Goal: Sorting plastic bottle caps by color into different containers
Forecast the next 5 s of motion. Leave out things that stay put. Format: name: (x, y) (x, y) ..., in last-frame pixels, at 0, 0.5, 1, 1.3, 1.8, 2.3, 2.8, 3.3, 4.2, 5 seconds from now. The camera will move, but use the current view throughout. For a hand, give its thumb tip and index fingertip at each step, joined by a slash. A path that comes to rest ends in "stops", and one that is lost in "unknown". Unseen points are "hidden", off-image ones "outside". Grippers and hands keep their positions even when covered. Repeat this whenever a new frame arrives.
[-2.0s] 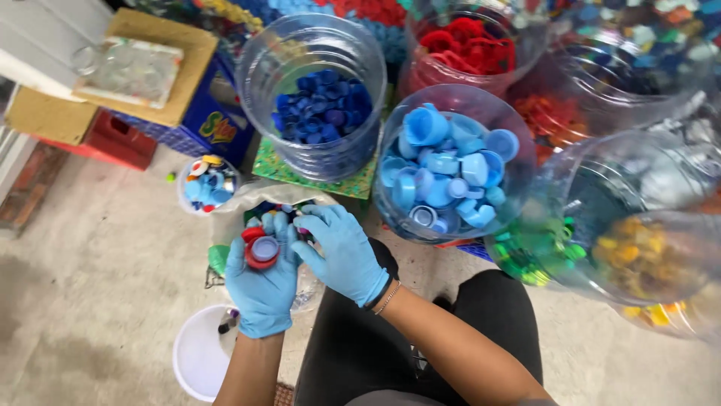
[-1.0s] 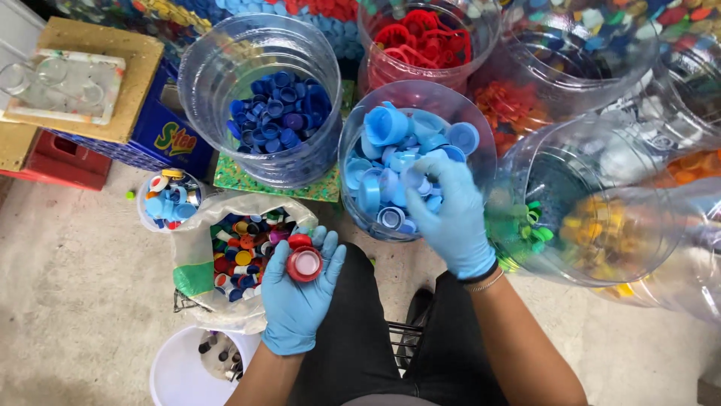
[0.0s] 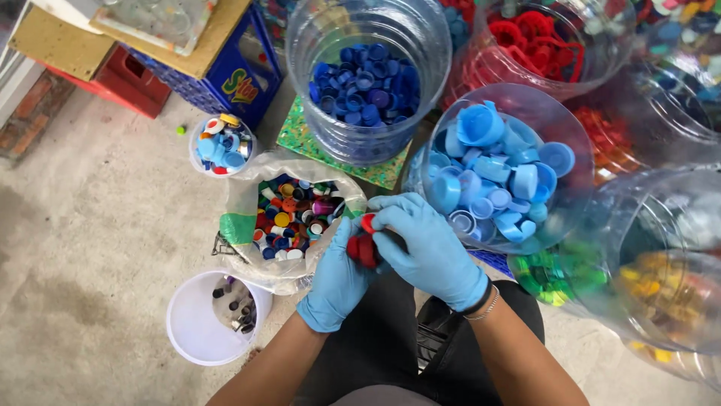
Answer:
bunch of red caps: (363, 245) (363, 245) (503, 190) (638, 137) hidden hidden hidden hidden hidden hidden
left hand: (343, 220)/(372, 215) (355, 223)/(378, 211) (461, 196)/(513, 192) (539, 189)/(567, 171) (309, 229)/(313, 217) (314, 232)/(283, 208) (294, 217)/(281, 209) (311, 231)/(299, 214) (306, 216)/(303, 203) (280, 197)/(292, 210)
right hand: (372, 235)/(375, 230) (368, 249)/(357, 222) (472, 244)/(471, 201) (639, 139)/(618, 110) (621, 3)/(618, 17) unknown

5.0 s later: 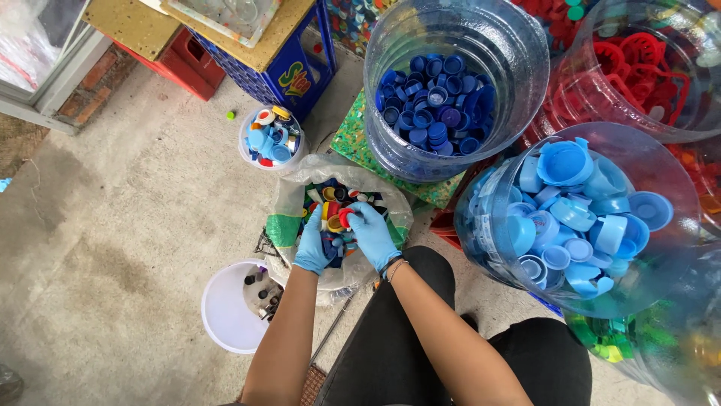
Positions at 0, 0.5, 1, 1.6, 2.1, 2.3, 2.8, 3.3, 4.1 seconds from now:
bright red cap: (346, 218) (357, 252) outside hidden hidden hidden hidden hidden hidden
bright red cap: (332, 210) (332, 209) (332, 209) (352, 212) (355, 220) (356, 225) (675, 68) hidden hidden
dark red cap: hidden hidden hidden hidden hidden hidden (357, 218) (375, 225) (712, 97)
yellow cap: (324, 210) (322, 208) (324, 203) (345, 203) (345, 209) (347, 207) (349, 208) (367, 216) (372, 228)
gold cap: (335, 223) (324, 228) (325, 231) (341, 239) (344, 243) (345, 243) (343, 245) (358, 257) (354, 263)
left hand: (319, 205)/(329, 220) (311, 202)/(333, 207) (321, 206)/(340, 208) (338, 208)/(354, 224) (337, 208)/(353, 221) (339, 207)/(354, 225) (340, 212)/(366, 216) (359, 207)/(390, 235) (356, 225)/(391, 234)
right hand: (349, 215)/(344, 211) (362, 248)/(356, 240) outside outside (365, 230)/(368, 217) (361, 230)/(367, 223) (666, 75)/(679, 57) (456, 215)/(464, 183) (675, 107)/(711, 66)

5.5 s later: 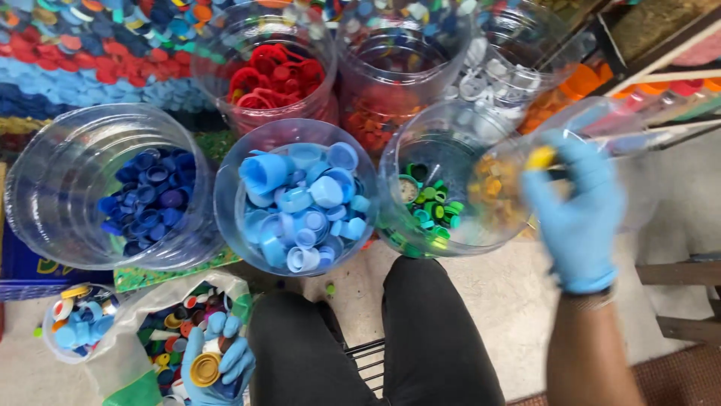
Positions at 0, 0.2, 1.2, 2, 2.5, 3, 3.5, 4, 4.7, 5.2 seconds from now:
yellow cap: (541, 158) (632, 156) hidden hidden hidden hidden hidden hidden hidden hidden
dark blue cap: (226, 389) (233, 380) (219, 376) (222, 332) (129, 203) hidden hidden hidden hidden hidden
dark blue cap: hidden hidden hidden hidden hidden (180, 361) (127, 380) hidden hidden hidden
small red cap: hidden hidden (209, 366) (205, 373) (186, 377) (182, 373) (178, 369) (174, 366) (189, 333) (267, 67)
gold cap: (206, 369) (207, 361) (186, 368) (180, 364) (158, 362) (160, 349) (152, 341) (151, 346) (163, 338) (187, 320)
small white cap: hidden hidden hidden hidden hidden (161, 366) (157, 358) (156, 364) (168, 357) (191, 343)
orange-red cap: hidden hidden hidden hidden hidden hidden hidden hidden (182, 341) (207, 328)
left hand: (195, 330)/(214, 326) (195, 325)/(216, 320) (160, 354)/(175, 344) (149, 355)/(164, 343) (125, 369)/(147, 346) (125, 353)/(149, 329) (129, 352)/(141, 336) (121, 359)/(137, 330) (138, 350)/(151, 323) (160, 329)/(176, 296)
right hand: (525, 178)/(537, 139) (619, 163)/(644, 139) outside/(198, 369) (225, 334)/(203, 315) (135, 204)/(123, 169) (144, 395)/(161, 360) (128, 389)/(121, 366) (70, 264)/(57, 237) (198, 334)/(175, 328) (274, 64)/(261, 35)

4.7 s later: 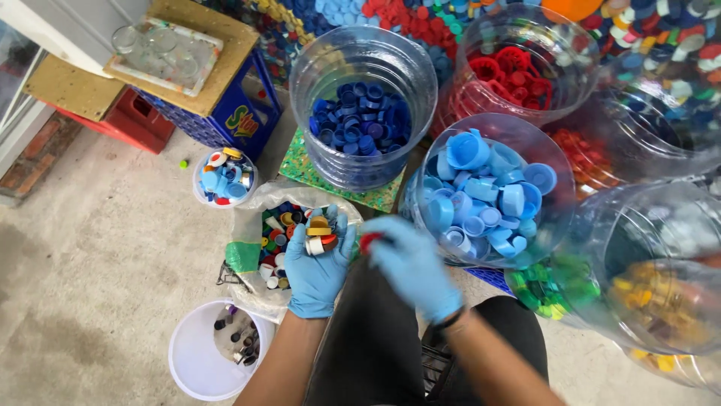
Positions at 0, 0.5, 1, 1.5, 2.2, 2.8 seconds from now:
small red cap: (370, 241) (558, 61) hidden hidden hidden hidden
gold cap: (319, 228) (359, 228) (363, 240) (389, 262) (490, 298) outside
small white cap: (314, 245) (352, 248) (353, 256) (368, 268) (373, 280) hidden
orange-red cap: (329, 240) (368, 245) (371, 256) (383, 276) (387, 290) hidden
left hand: (299, 225)/(317, 211) (337, 222)/(363, 204) (345, 227)/(366, 220) (365, 238)/(386, 236) (375, 249)/(410, 254) (350, 221)/(376, 238)
right hand: (373, 247)/(365, 231) (570, 62)/(577, 30) (389, 232)/(360, 221) (401, 276)/(383, 248) (493, 318)/(498, 272) outside

